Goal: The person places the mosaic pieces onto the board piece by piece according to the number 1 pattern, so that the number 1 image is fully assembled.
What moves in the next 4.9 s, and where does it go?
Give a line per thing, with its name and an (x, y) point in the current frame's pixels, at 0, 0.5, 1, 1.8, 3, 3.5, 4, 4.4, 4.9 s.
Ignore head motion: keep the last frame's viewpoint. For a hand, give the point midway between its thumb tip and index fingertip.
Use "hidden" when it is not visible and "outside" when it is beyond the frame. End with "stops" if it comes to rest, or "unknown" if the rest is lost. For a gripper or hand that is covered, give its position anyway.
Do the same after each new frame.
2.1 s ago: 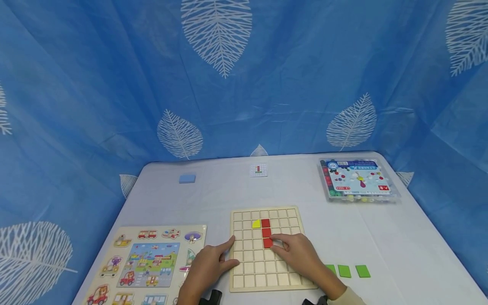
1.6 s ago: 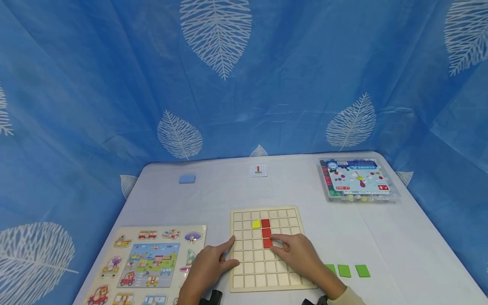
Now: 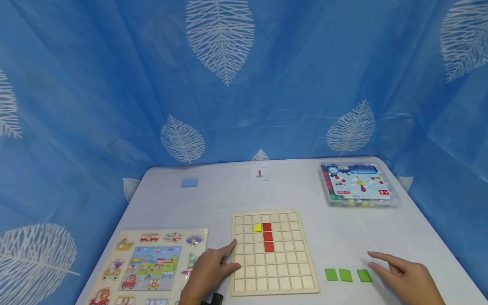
green square mosaic tile: (364, 275) (364, 275) (364, 275) (363, 276) (350, 265) (318, 258) (291, 254) (276, 256) (262, 257)
right hand: (371, 260) (380, 278) (373, 279) (369, 279) (357, 270) (323, 261) (296, 258) (280, 258) (265, 260)

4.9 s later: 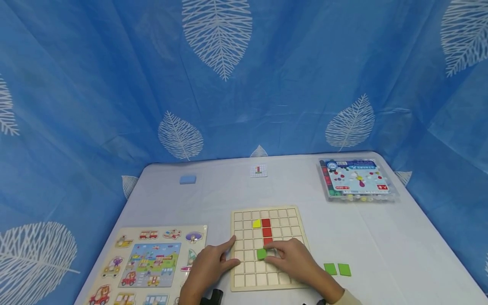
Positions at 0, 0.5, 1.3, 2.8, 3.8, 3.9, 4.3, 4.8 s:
right hand: (264, 256) (263, 256) (264, 256) (345, 270) (348, 274) (348, 274) (347, 274) (340, 268)

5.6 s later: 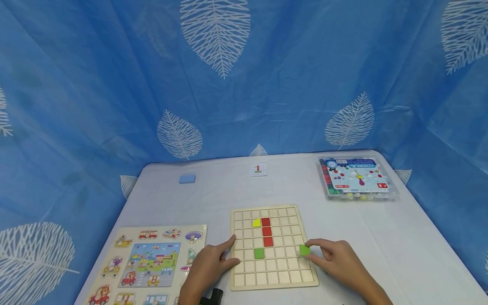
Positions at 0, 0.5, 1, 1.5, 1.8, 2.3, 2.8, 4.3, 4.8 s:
green square mosaic tile: (304, 251) (286, 251) (274, 251) (270, 252) stops
right hand: (306, 255) (287, 255) (275, 254) (271, 256) (270, 256) (272, 256) (280, 255) (336, 272) (335, 273)

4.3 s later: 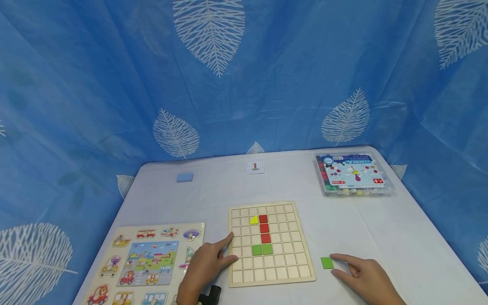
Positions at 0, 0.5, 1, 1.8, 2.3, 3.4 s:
green square mosaic tile: (327, 263) (326, 264) (325, 263) (297, 249) (280, 246) (277, 247)
right hand: (332, 267) (332, 268) (331, 267) (301, 252) (284, 249) (283, 250)

